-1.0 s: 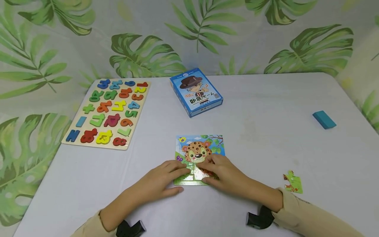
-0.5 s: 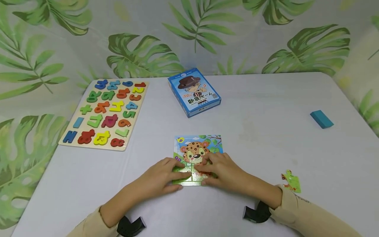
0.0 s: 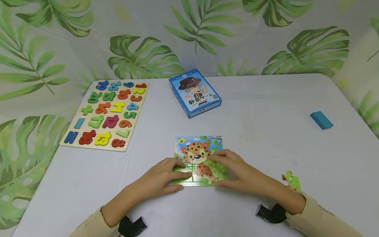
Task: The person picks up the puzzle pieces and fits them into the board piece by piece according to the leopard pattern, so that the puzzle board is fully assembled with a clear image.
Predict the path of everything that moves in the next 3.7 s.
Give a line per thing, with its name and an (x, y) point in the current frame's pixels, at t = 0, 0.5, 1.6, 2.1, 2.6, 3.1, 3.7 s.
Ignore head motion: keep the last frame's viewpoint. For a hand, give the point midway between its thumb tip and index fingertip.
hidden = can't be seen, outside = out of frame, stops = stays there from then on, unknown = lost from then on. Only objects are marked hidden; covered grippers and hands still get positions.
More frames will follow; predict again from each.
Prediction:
green jigsaw puzzle piece: (292, 181) (292, 181) (291, 182) (291, 183) (283, 175) (230, 174) hidden
right hand: (214, 171) (268, 167) (290, 178) (289, 181) (281, 175) (229, 172) unknown

